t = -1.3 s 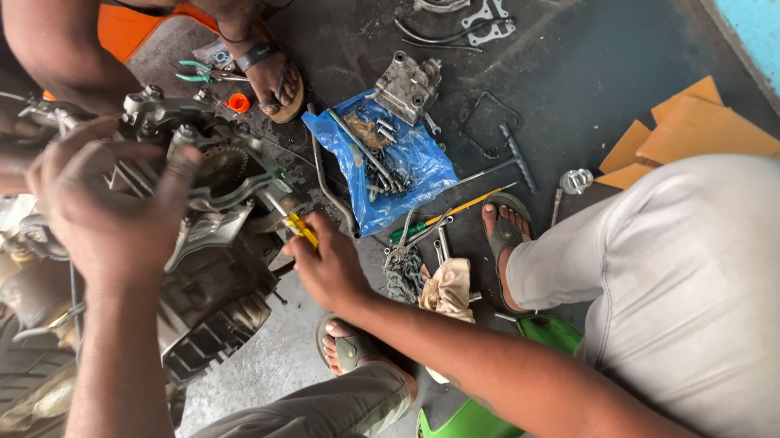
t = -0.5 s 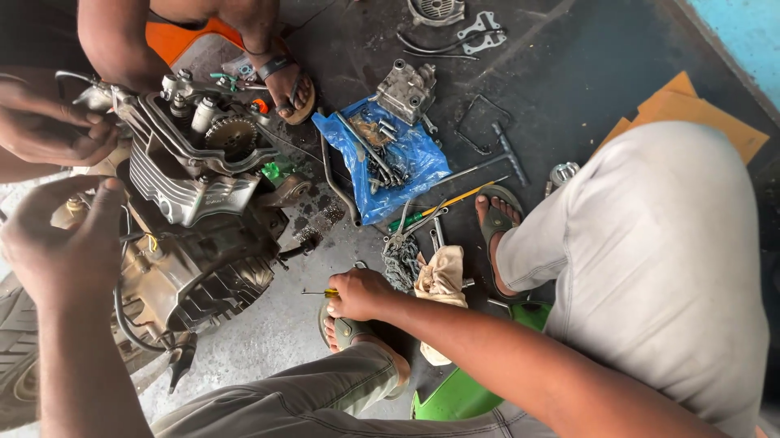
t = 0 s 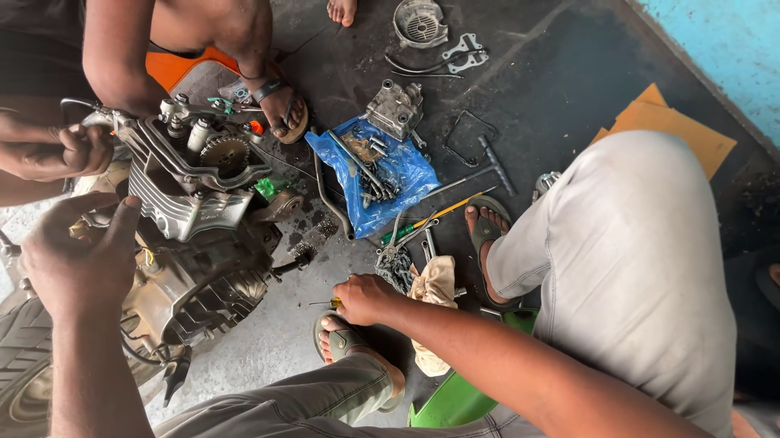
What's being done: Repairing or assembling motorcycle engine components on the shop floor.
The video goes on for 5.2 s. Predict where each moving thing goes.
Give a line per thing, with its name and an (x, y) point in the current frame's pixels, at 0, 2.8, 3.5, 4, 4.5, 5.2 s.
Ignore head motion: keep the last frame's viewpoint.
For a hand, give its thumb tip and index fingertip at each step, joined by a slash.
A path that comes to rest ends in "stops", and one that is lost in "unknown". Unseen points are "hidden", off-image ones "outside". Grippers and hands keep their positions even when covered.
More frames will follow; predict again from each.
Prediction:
yellow-handled screwdriver: (334, 303) (412, 260) (412, 260) (412, 260) hidden hidden
right hand: (339, 310)/(346, 298) (403, 210)/(406, 207) (389, 223)/(394, 223) (403, 310)/(403, 304) (404, 282)/(405, 268) (404, 275)/(412, 259)

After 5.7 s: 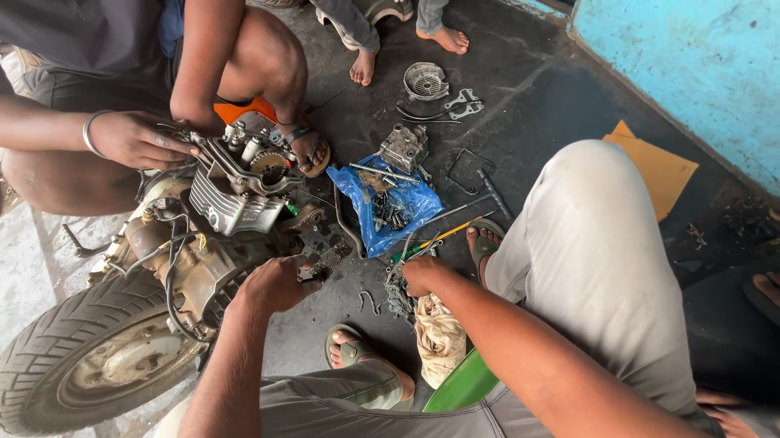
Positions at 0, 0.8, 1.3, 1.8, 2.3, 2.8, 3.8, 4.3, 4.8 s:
left hand: (320, 286)/(313, 263) (323, 289)/(313, 265) (322, 288)/(312, 264) (322, 288)/(312, 264) (324, 290)/(314, 268) (323, 291)/(314, 271) (323, 290)/(315, 271) (325, 293)/(315, 273) (257, 219)/(254, 218)
right hand: (411, 295)/(419, 281) (409, 295)/(416, 280) (409, 295)/(416, 281) (408, 295)/(416, 283) (408, 297)/(415, 285) (406, 299)/(415, 285) (406, 299)/(415, 284) (407, 301)/(416, 286) (347, 274)/(356, 273)

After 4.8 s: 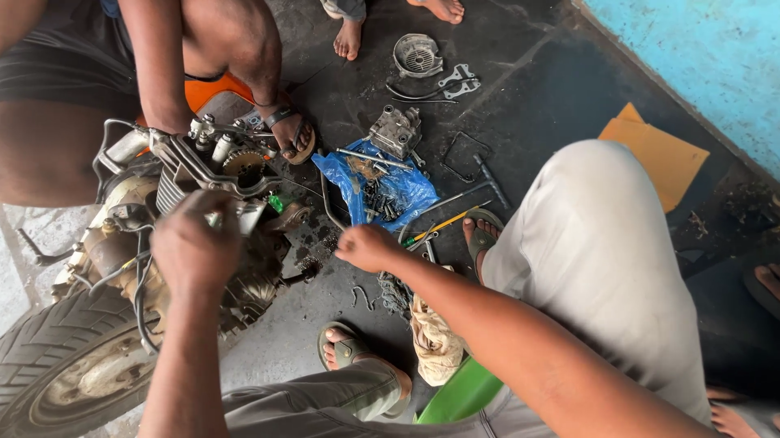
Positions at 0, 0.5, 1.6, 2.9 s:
left hand: (235, 206)/(232, 204) (237, 192)/(225, 184) (242, 196)/(237, 193) (250, 196)/(244, 191)
right hand: (339, 256)/(348, 255) (275, 182)/(273, 170) (278, 183)/(281, 181) (282, 196)/(283, 194)

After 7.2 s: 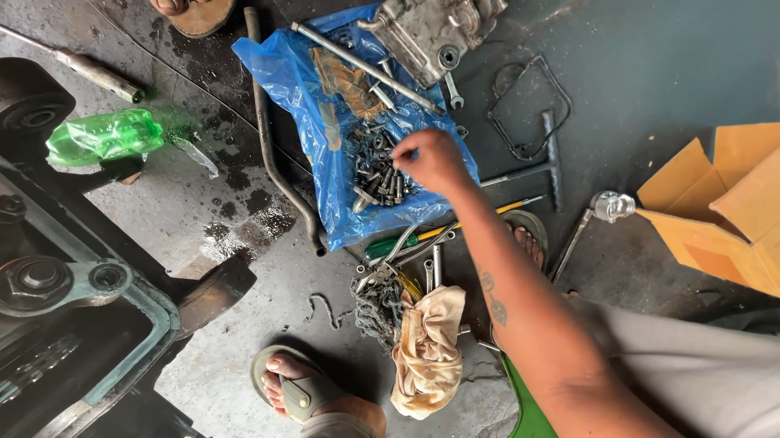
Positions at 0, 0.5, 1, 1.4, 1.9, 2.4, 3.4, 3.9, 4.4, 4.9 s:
right hand: (392, 164)/(393, 155) (391, 163)/(394, 156) (400, 159)/(400, 158) (396, 133)/(393, 132) (400, 167)/(384, 118) (413, 187)/(399, 180) (419, 193)/(398, 176) (417, 174)/(394, 125) (421, 169)/(401, 150) (405, 172)/(394, 164)

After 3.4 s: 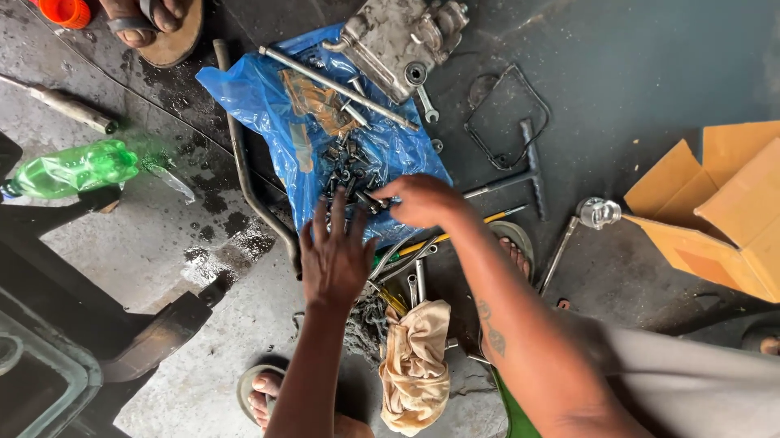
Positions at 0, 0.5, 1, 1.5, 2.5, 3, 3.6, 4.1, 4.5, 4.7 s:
beige cloth rag: (414, 366) (414, 366) (414, 366) (414, 366) (414, 366) (414, 366) (404, 339) (377, 436) hidden hidden
small bolt with washer: hidden hidden hidden hidden hidden (377, 182) (353, 210) (306, 264) (178, 410) outside
left hand: (368, 233)/(357, 203) (350, 221)/(334, 181) (327, 197)/(330, 185) (326, 169)/(326, 180) (319, 219)/(325, 212) (317, 212)/(325, 208) (393, 324)/(384, 317) (320, 420)/(299, 366) outside outside
right hand: (394, 215)/(373, 199) (389, 198)/(364, 149) (393, 192)/(374, 173) (378, 195)/(367, 187) (352, 174)/(364, 168) (385, 182)/(376, 180) (373, 173)/(375, 160) (369, 183)/(357, 161) (222, 427)/(180, 397) outside

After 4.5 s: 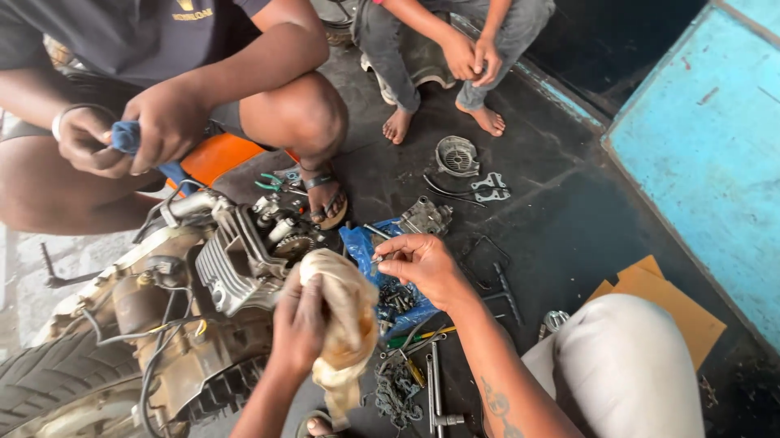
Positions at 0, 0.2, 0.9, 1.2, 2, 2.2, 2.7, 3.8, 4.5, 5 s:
beige cloth rag: (341, 326) (356, 317) (368, 357) (346, 366) stops
small bolt with washer: (378, 258) (364, 274) (341, 282) (320, 255) (315, 252) (315, 251) hidden hidden hidden hidden
left hand: (316, 276)/(334, 269) (340, 286)/(352, 273) (348, 323)/(351, 326) (362, 387)/(341, 380) (370, 398)/(354, 386) (369, 398)/(357, 387) (367, 400)/(356, 389) (339, 344)/(333, 342) (322, 336)/(320, 339) (317, 355)/(332, 356)
right hand: (383, 268)/(379, 255) (371, 281)/(365, 266) (342, 297)/(341, 287) (318, 263)/(323, 256) (314, 253)/(318, 245) (315, 251)/(318, 244) (320, 245)/(317, 254) (314, 244)/(313, 258) stops

